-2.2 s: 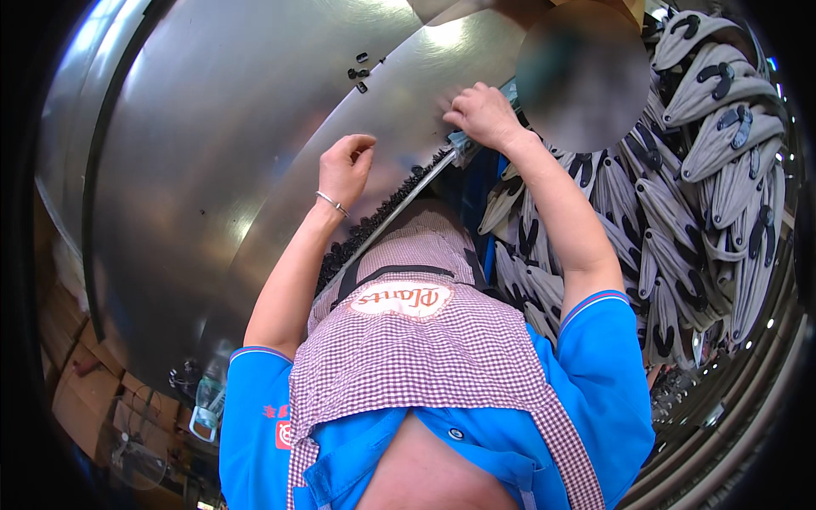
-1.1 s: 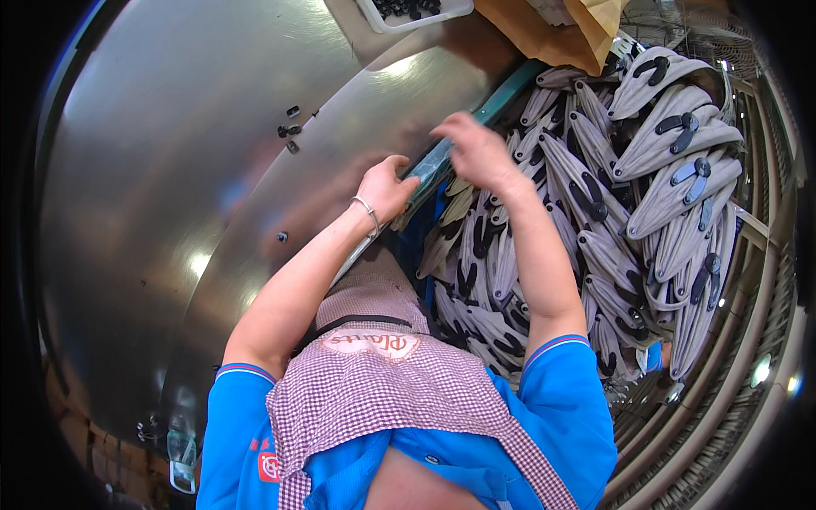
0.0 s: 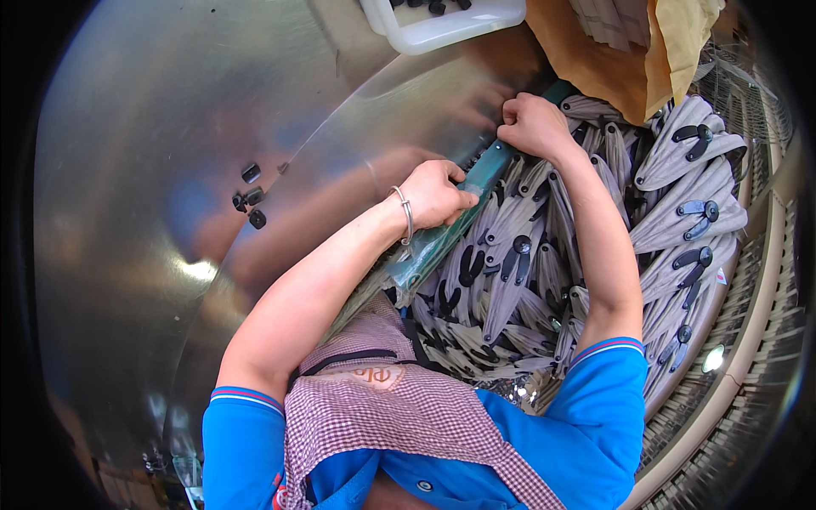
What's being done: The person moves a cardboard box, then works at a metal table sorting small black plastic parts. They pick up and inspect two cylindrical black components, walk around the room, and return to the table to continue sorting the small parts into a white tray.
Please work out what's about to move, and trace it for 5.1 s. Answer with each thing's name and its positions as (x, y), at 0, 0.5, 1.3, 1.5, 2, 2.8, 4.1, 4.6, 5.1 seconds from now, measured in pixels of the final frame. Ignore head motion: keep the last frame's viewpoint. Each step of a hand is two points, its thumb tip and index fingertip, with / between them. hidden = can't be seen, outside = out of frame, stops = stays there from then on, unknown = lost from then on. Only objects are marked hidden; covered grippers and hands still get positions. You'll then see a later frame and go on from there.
left hand: (472, 202)/(458, 182) (492, 127)/(492, 127) (491, 126)/(495, 125) (496, 126)/(497, 128) (454, 153)/(449, 148) (475, 161)/(476, 169) (371, 216)/(395, 185) (404, 231)/(420, 207) (315, 288)/(335, 268)
right hand: (508, 129)/(515, 127) (514, 130)/(518, 125) (521, 135)/(525, 121) (522, 136)/(524, 123) (524, 131)/(520, 120) (505, 173)/(489, 157) (428, 220)/(434, 207) (443, 221)/(455, 217) (307, 125)/(311, 108)

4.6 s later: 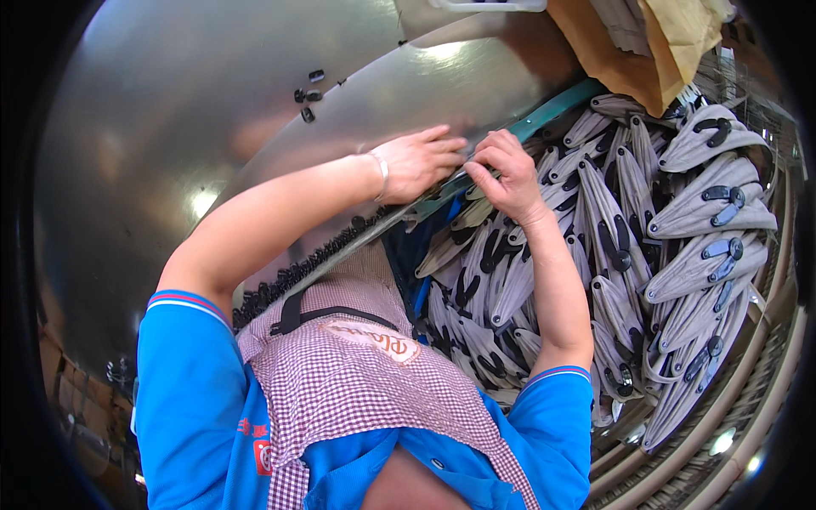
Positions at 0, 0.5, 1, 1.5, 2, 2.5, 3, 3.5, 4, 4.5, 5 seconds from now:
white plastic tray of black parts: (491, 4) (491, 4) outside (261, 63) (154, 188) stops
left hand: (435, 183)/(453, 168) (337, 208)/(361, 192) (361, 139)/(374, 94) (282, 219)/(282, 183) (221, 282)/(212, 270) (208, 281)/(207, 278) (234, 250)/(223, 246) (223, 281)/(217, 276) (236, 268)/(236, 259) (230, 318)/(225, 312) (185, 340)/(181, 340)
right hand: (470, 166)/(481, 165) (371, 62)/(377, 49) (443, 6)/outside (297, 117)/(293, 118) (260, 150)/(230, 150) (283, 212)/(278, 204) (265, 257)/(262, 249) (264, 255)/(264, 251) (241, 272)/(238, 270) (227, 308)/(224, 305) (235, 212)/(235, 196)

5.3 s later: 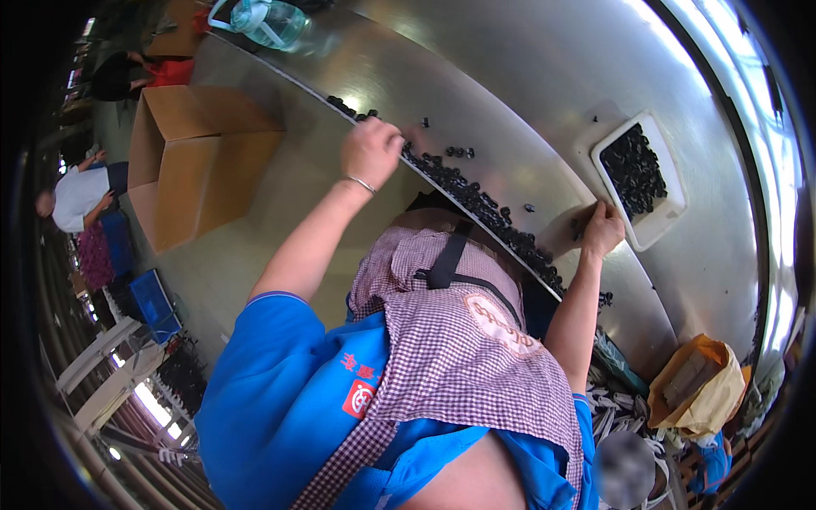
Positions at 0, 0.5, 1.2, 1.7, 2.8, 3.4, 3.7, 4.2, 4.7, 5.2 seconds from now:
left hand: (398, 137)/(394, 137) (341, 105)/(331, 106) (447, 151)/(450, 153) (345, 106)/(330, 104) (516, 177)/(518, 172) (567, 215)/(571, 207) (567, 246)/(570, 241) (492, 182)/(489, 178) (378, 106)/(375, 100) (478, 168)/(485, 160)
right hand: (603, 201)/(604, 203) (580, 191)/(580, 190) (460, 153)/(456, 152) (436, 159)/(433, 149) (626, 239)/(626, 236) (579, 237)/(581, 240) (568, 255)/(572, 254) (523, 197)/(515, 193) (521, 193)/(519, 190) (503, 211)/(504, 206)

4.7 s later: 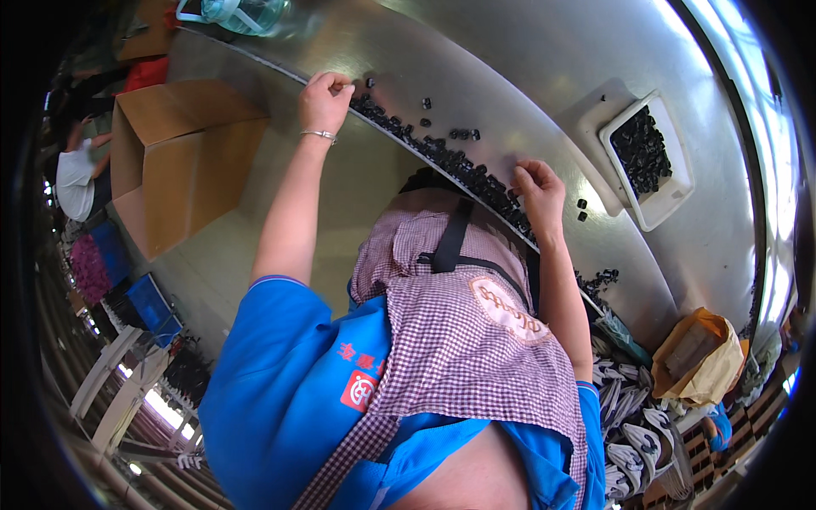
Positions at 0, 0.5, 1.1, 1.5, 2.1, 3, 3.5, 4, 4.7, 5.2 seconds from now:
left hand: (355, 87)/(351, 81) (469, 144)/(477, 136) (513, 177)/(515, 174) (569, 201)/(580, 201) (563, 200)/(566, 195) (490, 168)/(480, 163) (424, 115)/(426, 115) (400, 121)/(398, 116) (405, 132)/(402, 130) (410, 130)/(401, 128)
right hand: (518, 168)/(515, 164) (500, 189)/(501, 183) (594, 266)/(597, 264) (605, 275)/(608, 273) (564, 211)/(567, 215) (488, 152)/(484, 155) (562, 174)/(560, 164) (608, 78)/(601, 79) (571, 172)/(569, 166) (564, 182)/(562, 175)

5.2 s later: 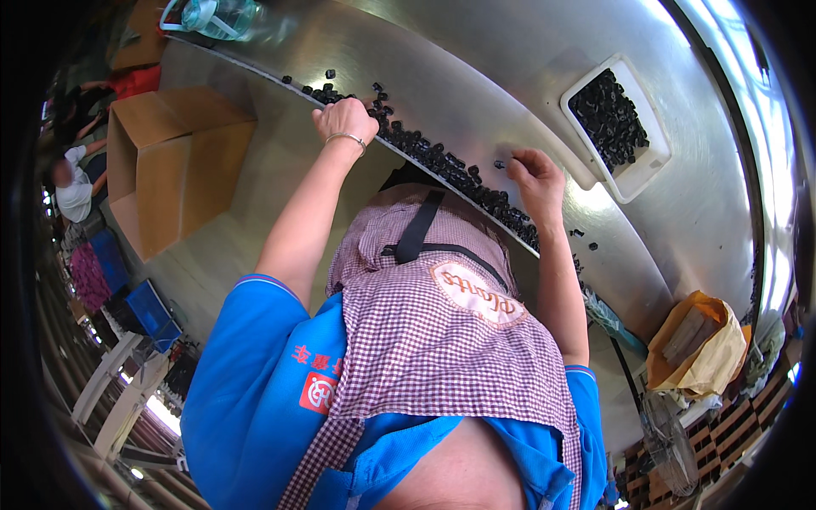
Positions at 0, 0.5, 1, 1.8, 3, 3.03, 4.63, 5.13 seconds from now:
left hand: (363, 121)/(356, 119) (413, 155)/(417, 151) (382, 147)/(383, 137) (359, 169)/(356, 154) (401, 129)/(400, 128) (406, 132)/(406, 132) (568, 229)/(569, 225) (558, 247)/(561, 241)
right hand: (513, 161)/(512, 154) (424, 155)/(422, 152) (389, 136)/(391, 132) (375, 118)/(374, 117) (516, 181)/(516, 179) (518, 184)/(517, 180) (554, 260)/(555, 258) (562, 250)/(564, 246)

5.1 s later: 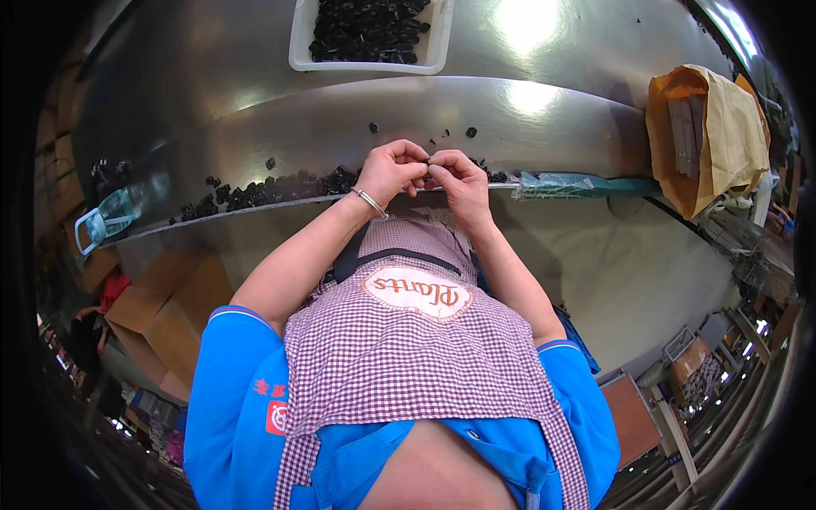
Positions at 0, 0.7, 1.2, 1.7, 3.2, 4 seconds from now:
small black cylindrical plastic part: (471, 131) (471, 131) (379, 103) hidden hidden hidden
left hand: (426, 168)/(427, 160) (247, 173)/(244, 170) (391, 124)/(387, 120) (374, 147)/(377, 137) (469, 134)/(471, 129) (348, 138)/(348, 132)
right hand: (432, 167)/(432, 162) (453, 128)/(458, 125) (437, 140)/(439, 141) (380, 143)/(383, 141) (485, 147)/(483, 146) (451, 153)/(451, 147)

